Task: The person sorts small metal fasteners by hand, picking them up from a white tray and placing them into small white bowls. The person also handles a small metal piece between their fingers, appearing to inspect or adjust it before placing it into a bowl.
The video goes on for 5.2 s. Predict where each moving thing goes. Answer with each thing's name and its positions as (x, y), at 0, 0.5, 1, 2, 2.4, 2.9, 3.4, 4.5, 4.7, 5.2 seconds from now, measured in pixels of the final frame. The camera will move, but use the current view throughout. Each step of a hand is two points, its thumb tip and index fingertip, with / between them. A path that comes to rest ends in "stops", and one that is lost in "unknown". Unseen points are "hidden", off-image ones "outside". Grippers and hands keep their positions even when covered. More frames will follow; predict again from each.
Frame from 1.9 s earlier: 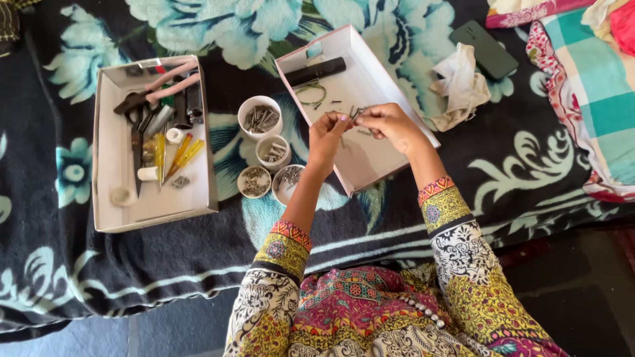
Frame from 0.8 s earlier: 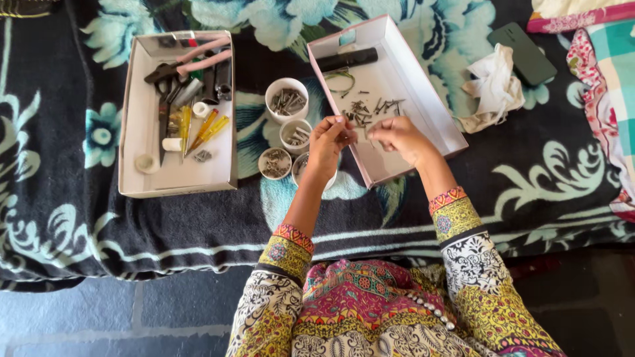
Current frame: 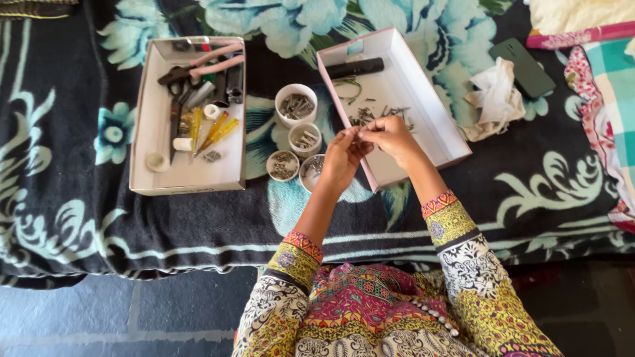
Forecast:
small bunch of nails: (356, 134) (292, 103) (297, 104) hidden hidden hidden hidden hidden hidden hidden
small metal screw: hidden hidden hidden hidden (392, 123) (390, 123) (371, 124) (395, 108) hidden hidden
left hand: (349, 130)/(359, 129) (296, 102)/(295, 99) (285, 106)/(291, 104) (288, 131)/(295, 129) (330, 134)/(336, 134) (355, 137)/(354, 134) (343, 135)/(347, 132) (329, 193)/(308, 153) stops
right hand: (361, 134)/(363, 137) (375, 136)/(365, 118) (363, 123)/(354, 114) (333, 118)/(327, 110) (395, 125)/(396, 120) (389, 124)/(388, 127) (376, 122)/(371, 126) (398, 108)/(395, 105) (391, 123)/(387, 118) (393, 120)/(392, 118)

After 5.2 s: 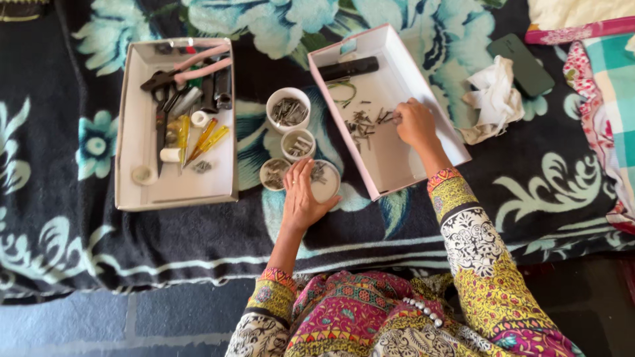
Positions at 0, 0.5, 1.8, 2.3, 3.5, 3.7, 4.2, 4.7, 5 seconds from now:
small metal screw: (395, 118) (399, 116) (302, 125) (326, 168) hidden hidden hidden hidden hidden
metal nail: hidden hidden hidden hidden (388, 121) (390, 113) (296, 101) hidden hidden
right hand: (399, 120)/(397, 118) (407, 121)/(404, 118) (303, 118)/(301, 117) (327, 168)/(327, 162) (394, 123)/(391, 119) (390, 114)/(393, 111) (296, 105)/(299, 100) (386, 101)/(384, 98) (414, 115)/(409, 112)

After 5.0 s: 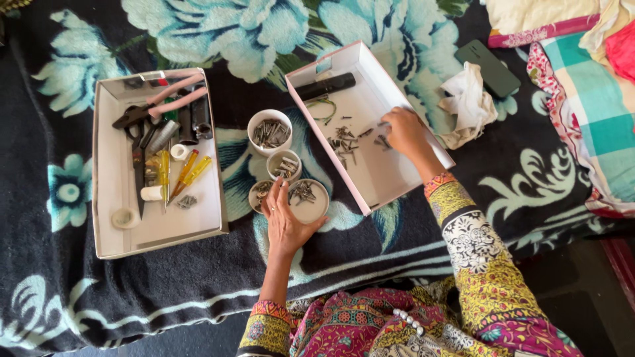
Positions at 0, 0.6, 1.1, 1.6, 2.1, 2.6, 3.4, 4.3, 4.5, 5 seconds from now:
black flashlight: (325, 87) (325, 87) (325, 87) (325, 87) (325, 87) (321, 96) (323, 104) (331, 105) stops
metal nail: (382, 124) (361, 117) (272, 132) hidden hidden hidden hidden hidden hidden hidden
white wall plug: hidden hidden hidden hidden hidden hidden (330, 89) (295, 160) hidden hidden
right hand: (389, 126)/(385, 123) (365, 118)/(365, 115) (279, 132)/(278, 132) (329, 116)/(321, 112) (339, 140)/(334, 139) (339, 84)/(338, 86) (335, 90)/(334, 88) (297, 158)/(295, 154) (322, 140)/(320, 135) (357, 170)/(345, 165)

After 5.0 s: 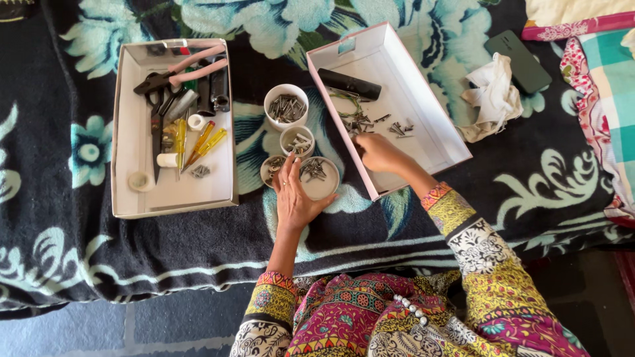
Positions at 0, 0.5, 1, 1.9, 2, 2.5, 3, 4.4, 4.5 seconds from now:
small metal screw: hidden hidden hidden (378, 95) (387, 94) (320, 127) (323, 147) hidden hidden
right hand: (370, 152)/(358, 146) (375, 120)/(369, 109) (394, 166)/(377, 143) (378, 100)/(381, 99) (386, 99)/(386, 102) (322, 129)/(320, 124) (325, 150)/(326, 138) (405, 133)/(406, 132) (404, 127)/(403, 129)

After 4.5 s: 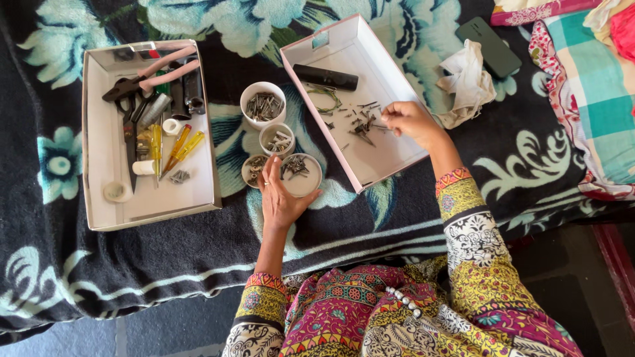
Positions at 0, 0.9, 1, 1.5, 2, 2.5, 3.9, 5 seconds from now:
metal nail: (383, 115) (285, 109) hidden hidden hidden hidden hidden hidden
metal nail: hidden hidden hidden hidden (375, 124) (383, 119) (279, 108) hidden
right hand: (383, 120)/(383, 121) (290, 108)/(285, 106) (305, 105)/(302, 103) (390, 112)/(388, 113) (377, 130)/(381, 129) (387, 115)/(382, 119) (280, 111)/(279, 105) (373, 109)/(370, 106)

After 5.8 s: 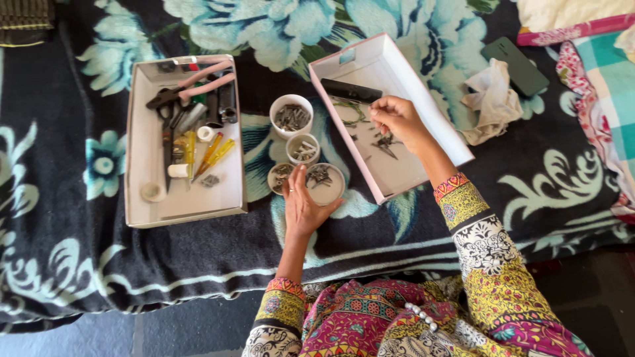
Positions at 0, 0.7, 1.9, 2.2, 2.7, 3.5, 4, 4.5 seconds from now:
metal nail: (374, 110) (315, 116) hidden hidden hidden hidden hidden hidden
small metal screw: hidden hidden (402, 136) (400, 129) (347, 133) hidden hidden hidden
metal nail: hidden hidden hidden hidden hidden (388, 152) (389, 149) (384, 138)
right hand: (373, 114)/(372, 113) (316, 114)/(317, 111) (403, 138)/(404, 137) (404, 130)/(400, 132) (351, 138)/(354, 132) (368, 117)/(367, 110) (388, 151)/(392, 150) (387, 142)/(385, 146)

